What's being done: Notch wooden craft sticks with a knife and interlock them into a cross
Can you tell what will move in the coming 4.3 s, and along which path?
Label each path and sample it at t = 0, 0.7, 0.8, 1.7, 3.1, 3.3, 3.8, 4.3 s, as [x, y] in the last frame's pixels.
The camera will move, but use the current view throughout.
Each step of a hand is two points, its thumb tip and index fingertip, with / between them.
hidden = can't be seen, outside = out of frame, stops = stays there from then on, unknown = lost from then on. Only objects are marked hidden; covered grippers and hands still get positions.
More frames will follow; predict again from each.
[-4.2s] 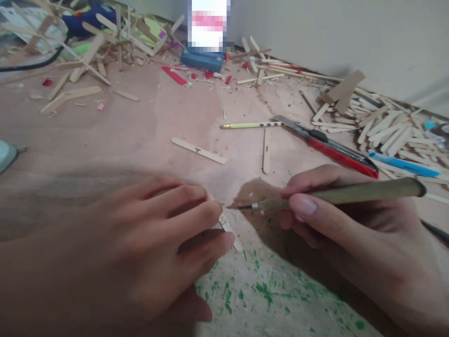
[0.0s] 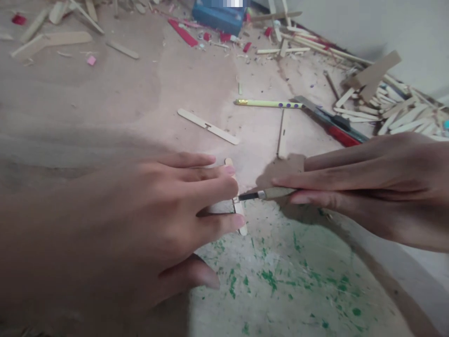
wooden-handled carving knife: [282, 193] [282, 196] [282, 196] [286, 203] [307, 220] [299, 220] [298, 219] [296, 213]
marked wooden craft stick: [236, 198] [237, 198] [237, 198] [237, 198] [250, 214] [252, 219] [238, 206] [237, 193]
left hand: [226, 267]/[241, 225] [225, 262]/[242, 223] [225, 258]/[242, 222] [222, 260]/[237, 224] [249, 199]/[232, 212] [250, 203]/[230, 215] [232, 174]/[203, 181] [224, 199]/[216, 213]
right hand: [293, 204]/[265, 202] [296, 204]/[281, 198] unknown

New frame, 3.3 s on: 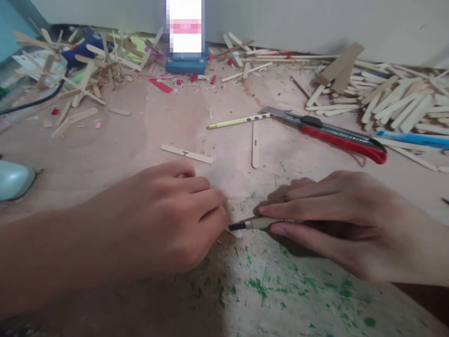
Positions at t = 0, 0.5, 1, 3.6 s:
wooden-handled carving knife: [269, 223] [269, 222] [267, 217] [244, 219]
marked wooden craft stick: [227, 227] [213, 217] [212, 206] [210, 215]
left hand: [218, 213]/[213, 226] [200, 191]/[184, 199] [197, 213]/[198, 226] [180, 202]/[185, 230]
right hand: [273, 233]/[256, 230] [270, 229]/[253, 227] [272, 220]/[255, 222] [273, 217]/[243, 228]

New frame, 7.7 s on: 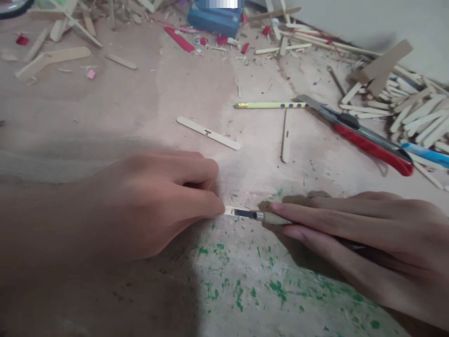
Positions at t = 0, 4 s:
left hand: [204, 189]/[195, 223] [230, 244]/[243, 189]
right hand: [298, 225]/[261, 207] [300, 235]/[273, 216]

